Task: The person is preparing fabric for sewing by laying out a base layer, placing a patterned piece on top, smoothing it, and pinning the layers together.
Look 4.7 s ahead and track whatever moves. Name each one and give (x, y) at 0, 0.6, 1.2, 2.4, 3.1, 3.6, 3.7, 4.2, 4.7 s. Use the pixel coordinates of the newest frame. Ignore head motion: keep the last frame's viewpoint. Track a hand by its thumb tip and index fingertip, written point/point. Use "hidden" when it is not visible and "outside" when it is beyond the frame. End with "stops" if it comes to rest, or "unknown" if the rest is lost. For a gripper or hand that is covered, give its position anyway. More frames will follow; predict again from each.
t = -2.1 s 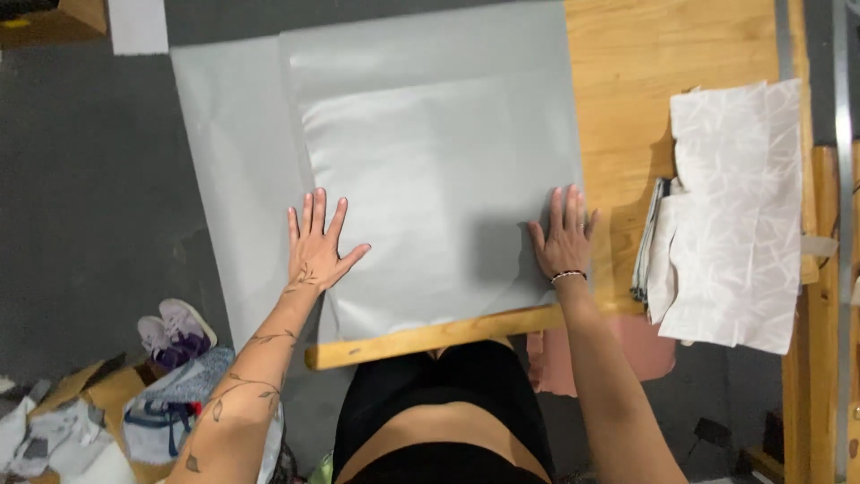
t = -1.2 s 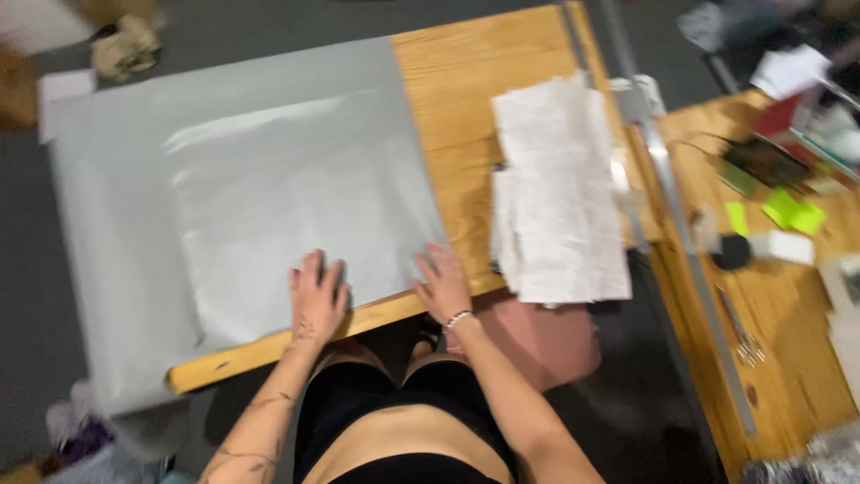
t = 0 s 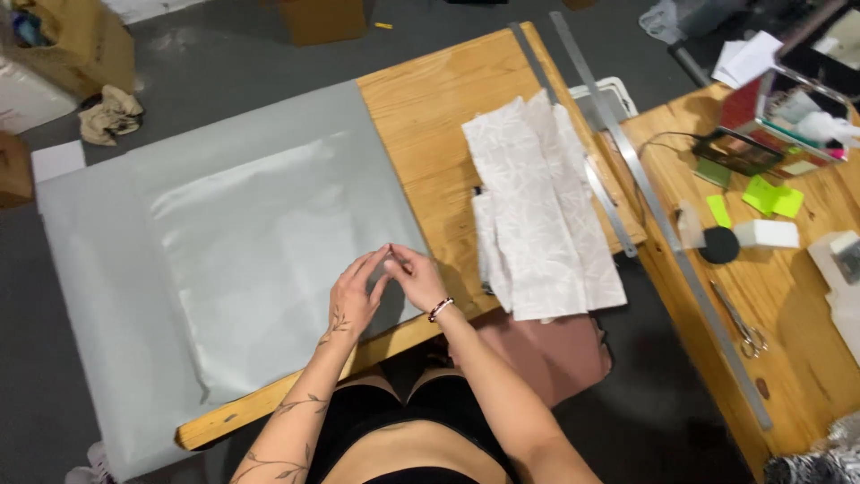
small translucent pin container: (392, 258) (303, 276) (295, 263) (415, 157) (423, 150) stops
large gray fabric sheet: (235, 262) (235, 262) (235, 262) (235, 262) (235, 262) (258, 252) (262, 253) (253, 252) (241, 261)
left hand: (386, 276)/(388, 247) (292, 290)/(305, 276) (290, 272)/(282, 250) (420, 164)/(416, 143) (312, 191)/(297, 175) (228, 360)/(194, 358) (221, 365)/(201, 360) (218, 366)/(199, 367) (211, 382)/(209, 381)
right hand: (384, 262)/(386, 246) (305, 276)/(311, 264) (283, 253)/(277, 255) (388, 224)/(379, 216) (367, 238)/(360, 235) (359, 248)/(353, 246) (357, 248)/(354, 247) (369, 262)/(369, 261) (341, 296)/(339, 294)

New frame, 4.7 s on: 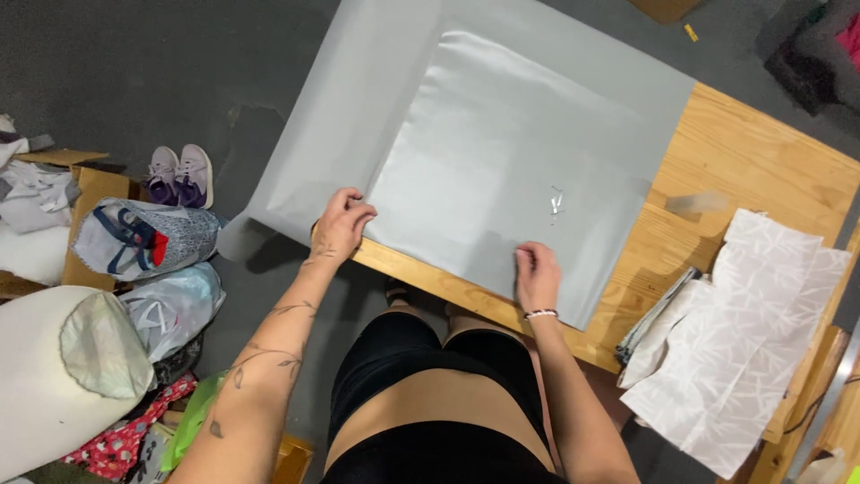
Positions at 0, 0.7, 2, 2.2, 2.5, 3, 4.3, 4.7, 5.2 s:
left hand: (373, 216)/(372, 213) (369, 229)/(376, 217) (497, 328)/(512, 305) (516, 340)/(532, 308) (504, 332)/(530, 307) (506, 333)/(527, 305) (499, 326)/(519, 304) stops
right hand: (521, 251)/(521, 248) (527, 271)/(528, 270) (551, 316)/(552, 318) (549, 317)/(552, 318) (552, 308)/(552, 306) (542, 313)/(542, 308) stops

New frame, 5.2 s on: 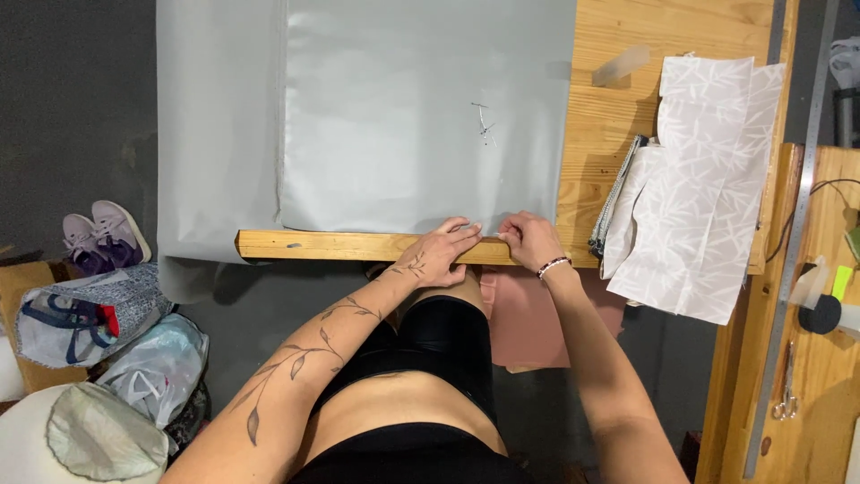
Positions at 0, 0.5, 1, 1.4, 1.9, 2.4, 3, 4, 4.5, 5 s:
left hand: (461, 270)/(477, 239) (460, 267)/(477, 239) (458, 270)/(479, 240) (457, 273)/(476, 240) (475, 287)/(489, 231) (449, 238)/(474, 218) (384, 251)/(371, 206) (314, 264)/(299, 231) (305, 265)/(296, 232) (306, 267)/(296, 230)
right hand: (501, 237)/(504, 235) (494, 235)/(495, 233) (490, 237)/(494, 230) (500, 240)/(513, 233) (480, 141)/(485, 145) (487, 170)/(498, 158) (495, 176)/(499, 173) (362, 221)/(359, 220) (335, 238)/(336, 236) (336, 234)/(334, 236)

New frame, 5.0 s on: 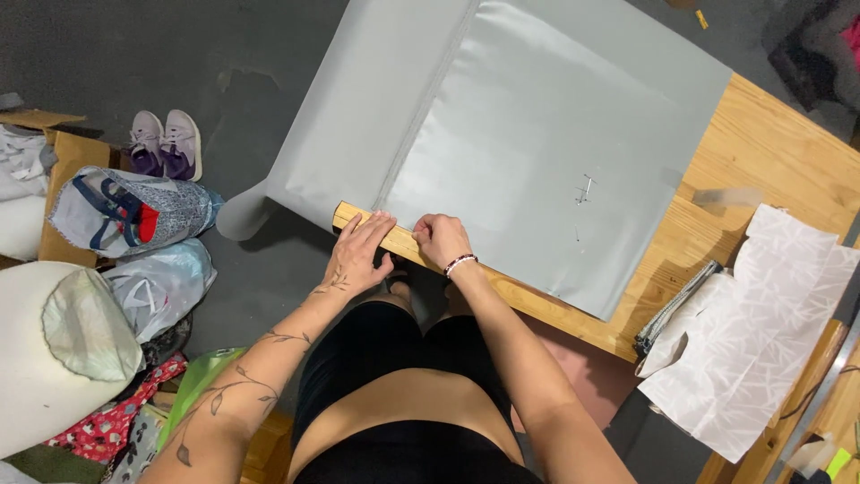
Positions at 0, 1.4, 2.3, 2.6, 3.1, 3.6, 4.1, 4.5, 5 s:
large gray fabric sheet: (497, 132) (506, 134) (513, 126) (520, 122) (512, 125) (505, 119) (512, 114) (512, 113) (520, 111)
left hand: (388, 256)/(397, 220) (466, 208)/(470, 188) (475, 229)/(475, 174) (482, 231)/(475, 169) (481, 227)/(470, 159) (498, 210)/(480, 146) stops
right hand: (419, 236)/(416, 237) (583, 269)/(609, 257) (563, 281)/(617, 274) (569, 278)/(619, 272) (446, 189)/(442, 156) (494, 45)/(505, 1) (581, 13)/outside (684, 52)/(715, 34) (625, 175)/(648, 154)

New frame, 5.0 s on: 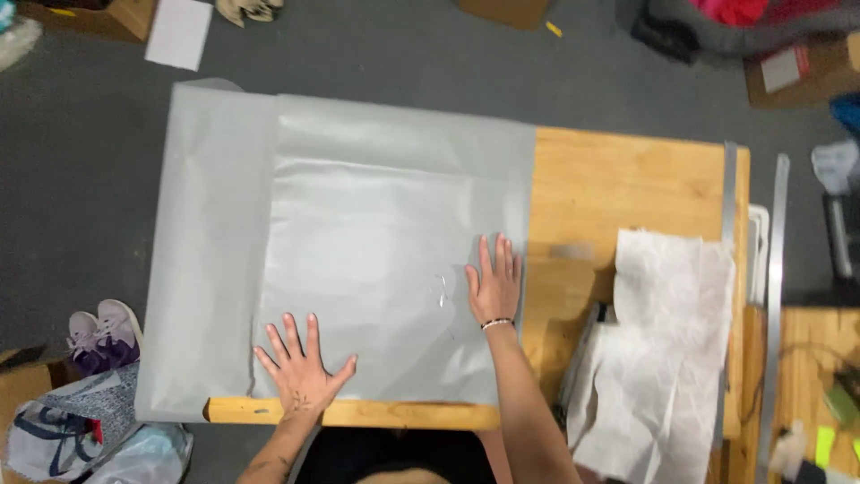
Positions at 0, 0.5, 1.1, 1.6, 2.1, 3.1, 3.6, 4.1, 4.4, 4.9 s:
large gray fabric sheet: (339, 258) (348, 258) (368, 252) (379, 243) (382, 244) (377, 246) (380, 244) (381, 233) stops
left hand: (353, 357)/(310, 315) (447, 318)/(459, 296) (525, 257)/(533, 218) (546, 259)/(561, 175) (537, 251)/(562, 166) (542, 281)/(547, 200) (545, 282)/(551, 200) (534, 301)/(541, 272) (490, 386)/(512, 358) (487, 383)/(508, 363)
right hand: (470, 266)/(483, 239) (507, 311)/(520, 288) (483, 297)/(521, 279) (487, 384)/(523, 361) (487, 324)/(510, 303) (490, 333)/(520, 313) (487, 373)/(518, 353) (492, 401)/(524, 383) (492, 401)/(527, 383) (485, 371)/(507, 348)

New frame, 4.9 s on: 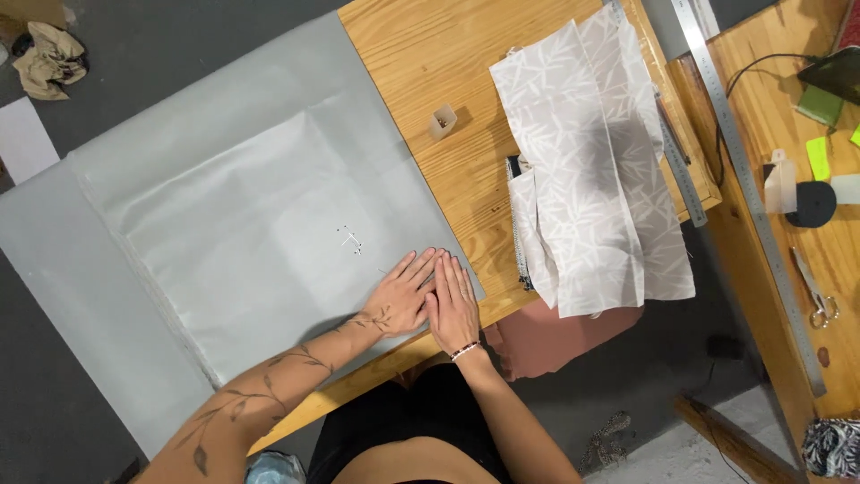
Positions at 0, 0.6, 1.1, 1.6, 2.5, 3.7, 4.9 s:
large gray fabric sheet: (239, 235) (238, 238) (235, 241) (233, 248) (237, 239) (228, 270) (215, 249)
left hand: (436, 302)/(447, 273) (437, 269)/(449, 227) (433, 294)/(456, 244) (432, 314)/(459, 240) (446, 296)/(469, 270) (393, 186)/(402, 161) (354, 124)/(368, 66)
right hand: (428, 293)/(436, 260) (428, 273)/(439, 241) (436, 288)/(449, 252) (453, 321)/(470, 288) (438, 312)/(455, 282) (389, 209)/(399, 173) (387, 210)/(398, 171)

